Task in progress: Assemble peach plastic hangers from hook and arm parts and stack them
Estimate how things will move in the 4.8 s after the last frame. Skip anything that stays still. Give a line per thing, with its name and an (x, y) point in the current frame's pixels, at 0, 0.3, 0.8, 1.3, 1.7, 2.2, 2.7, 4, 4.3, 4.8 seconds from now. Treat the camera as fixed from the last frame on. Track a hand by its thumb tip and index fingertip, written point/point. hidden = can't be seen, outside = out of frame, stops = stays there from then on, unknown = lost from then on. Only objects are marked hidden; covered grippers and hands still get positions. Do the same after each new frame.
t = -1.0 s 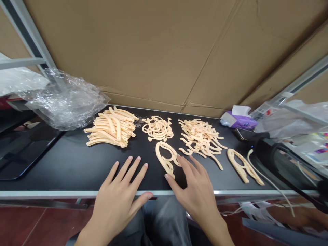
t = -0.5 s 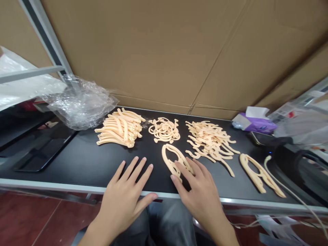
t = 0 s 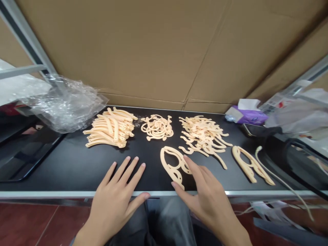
folded peach plastic hanger: (175, 165) (186, 170) (255, 163) (252, 162) stops
peach plastic hanger hook: hidden hidden hidden hidden hidden (155, 136) (155, 136) (158, 152) (159, 151) (157, 156)
peach plastic hanger arm: hidden hidden hidden hidden hidden hidden hidden (113, 133) (151, 135) (162, 156)
left hand: (146, 192)/(145, 165) (142, 190)/(146, 164) (139, 191)/(145, 165) (140, 190)/(146, 164) (143, 191)/(146, 164) (145, 194)/(145, 166) (144, 155)/(147, 146) (116, 138)/(126, 132) (144, 146)/(158, 133) (173, 142)/(169, 135)
right hand: (179, 179)/(184, 158) (196, 185)/(196, 167) (253, 171)/(270, 163) (251, 170)/(264, 163) (248, 168)/(264, 160) (165, 148)/(161, 147) (167, 145)/(163, 140) (161, 155)/(155, 154) (164, 150)/(158, 149) (163, 153)/(166, 150)

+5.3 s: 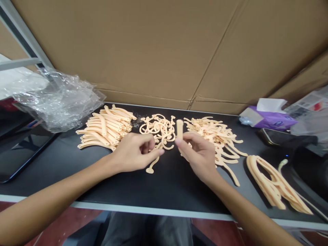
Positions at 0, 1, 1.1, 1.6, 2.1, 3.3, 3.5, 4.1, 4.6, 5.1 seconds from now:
peach plastic hanger hook: (155, 159) (146, 151) (147, 150) (148, 149) (149, 149) (147, 150) (147, 150) (158, 132) (154, 145) (151, 140)
peach plastic hanger arm: (180, 133) (186, 137) (181, 144) (183, 140) (181, 137) (179, 139) (178, 140) (188, 141) (194, 142) (198, 149)
left hand: (162, 151)/(150, 153) (160, 141)/(153, 147) (162, 139)/(155, 145) (163, 144)/(158, 142) (161, 145)/(157, 142) (161, 143)/(156, 140) (162, 144)/(157, 141) (163, 149)/(162, 143) (162, 150)/(162, 144) (161, 146)/(160, 145)
right hand: (177, 141)/(176, 144) (186, 134)/(185, 136) (182, 137)/(182, 141) (182, 133)/(184, 137) (181, 137)/(182, 135) (179, 137)/(182, 135) (177, 137)/(181, 136) (167, 148)/(167, 148) (169, 146)/(169, 146) (171, 149)/(170, 147)

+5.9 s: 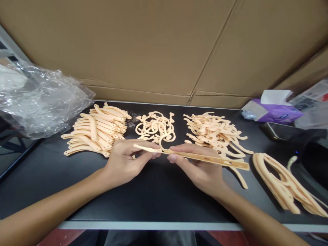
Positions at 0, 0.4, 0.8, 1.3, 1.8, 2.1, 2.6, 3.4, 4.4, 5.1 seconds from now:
peach plastic hanger hook: (147, 148) (151, 151) (145, 144) (149, 161) (149, 153) (152, 151) (152, 149) (157, 152) (166, 149) (159, 129)
peach plastic hanger arm: (205, 159) (205, 164) (196, 173) (177, 166) (164, 156) (164, 157) (163, 159) (164, 162) (164, 162) (178, 174)
left hand: (157, 151)/(161, 153) (154, 150)/(160, 151) (150, 145)/(156, 145) (153, 150)/(160, 151) (151, 150)/(160, 150) (153, 152)/(163, 153) (152, 154)/(167, 156) (155, 156)/(169, 160) (155, 159)/(173, 158) (156, 151)/(159, 152)
right hand: (171, 155)/(169, 154) (170, 158)/(165, 154) (181, 158)/(164, 150) (165, 158)/(159, 156) (167, 157)/(168, 172) (168, 157)/(172, 174) (168, 159)/(173, 175) (166, 160)/(174, 174) (165, 160)/(174, 176) (174, 150)/(175, 168)

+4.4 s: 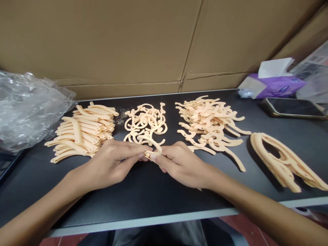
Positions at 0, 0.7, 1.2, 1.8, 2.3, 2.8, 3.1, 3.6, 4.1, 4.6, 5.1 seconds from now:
peach plastic hanger hook: (152, 143) (140, 123) (98, 94) (116, 109) (48, 66) (8, 56) (57, 64) (99, 105) (94, 95) (117, 100) (126, 112)
peach plastic hanger arm: (152, 158) (165, 169) (102, 174) (91, 178) (94, 138) (71, 111) (24, 105) (16, 113) (11, 113) (53, 118) (81, 119)
peach plastic hanger arm: hidden hidden hidden hidden hidden hidden hidden hidden (115, 133) (151, 114) (158, 113)
left hand: (142, 155)/(160, 152) (139, 148)/(143, 148) (95, 116)/(89, 126) (107, 121)/(98, 141) (64, 96)/(55, 102) (24, 83)/(30, 90) (73, 102)/(76, 102) (87, 110)/(91, 114) (84, 108)/(87, 112) (110, 118)/(108, 121) (122, 127)/(120, 131)
right hand: (154, 155)/(164, 170) (159, 144)/(164, 162) (179, 121)/(181, 135) (166, 135)/(167, 141) (137, 165)/(134, 167) (88, 160)/(96, 156) (92, 156)/(98, 148) (76, 163)/(68, 139) (105, 128)/(105, 130) (165, 109)/(167, 108) (165, 110)/(167, 106)

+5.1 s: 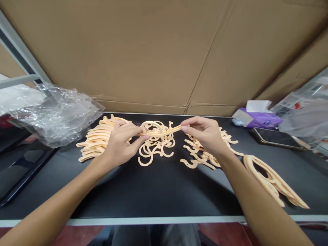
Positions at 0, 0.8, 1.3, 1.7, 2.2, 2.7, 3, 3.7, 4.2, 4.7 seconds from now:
peach plastic hanger hook: (152, 126) (164, 145) (159, 132) (159, 132) (158, 135) (157, 134) (158, 135) (157, 134) (156, 135) (159, 142)
peach plastic hanger arm: (175, 129) (168, 152) (173, 153) (172, 153) (171, 155) (171, 154) (171, 155) (169, 157) (168, 156) (165, 157)
left hand: (149, 136)/(145, 139) (157, 152)/(156, 152) (152, 145)/(160, 143) (153, 146)/(156, 145) (153, 146)/(156, 145) (153, 147)/(155, 145) (153, 148)/(156, 147) (155, 147)/(157, 149) (153, 148)/(156, 149) (154, 150)/(159, 154)
right hand: (182, 127)/(181, 125) (163, 153)/(161, 159) (165, 147)/(170, 158) (164, 148)/(170, 158) (162, 149)/(171, 162) (163, 149)/(171, 159) (163, 151)/(167, 160) (163, 151)/(170, 163) (163, 152)/(171, 163) (163, 153)/(173, 164)

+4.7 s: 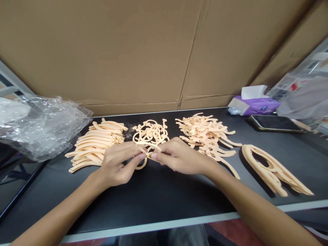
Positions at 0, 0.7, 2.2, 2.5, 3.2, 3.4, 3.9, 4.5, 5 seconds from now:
peach plastic hanger hook: (148, 145) (145, 145) (148, 148) (149, 147) (154, 153) (152, 148) (148, 145) (149, 158) (134, 132)
peach plastic hanger arm: (156, 159) (156, 160) (157, 164) (158, 165) (159, 166) (160, 164) (162, 160) (158, 153) (156, 144)
left hand: (144, 154)/(149, 157) (141, 153)/(146, 158) (142, 159)/(148, 165) (144, 159)/(146, 166) (147, 161)/(151, 168) (147, 158)/(152, 164) (147, 156)/(152, 157) (142, 156)/(150, 154) (138, 146)/(142, 144)
right hand: (154, 156)/(165, 166) (154, 156)/(167, 166) (154, 159)/(165, 169) (156, 160)/(166, 170) (155, 161)/(168, 171) (156, 158)/(168, 169) (156, 156)/(168, 167) (155, 155)/(148, 156) (155, 147)/(157, 149)

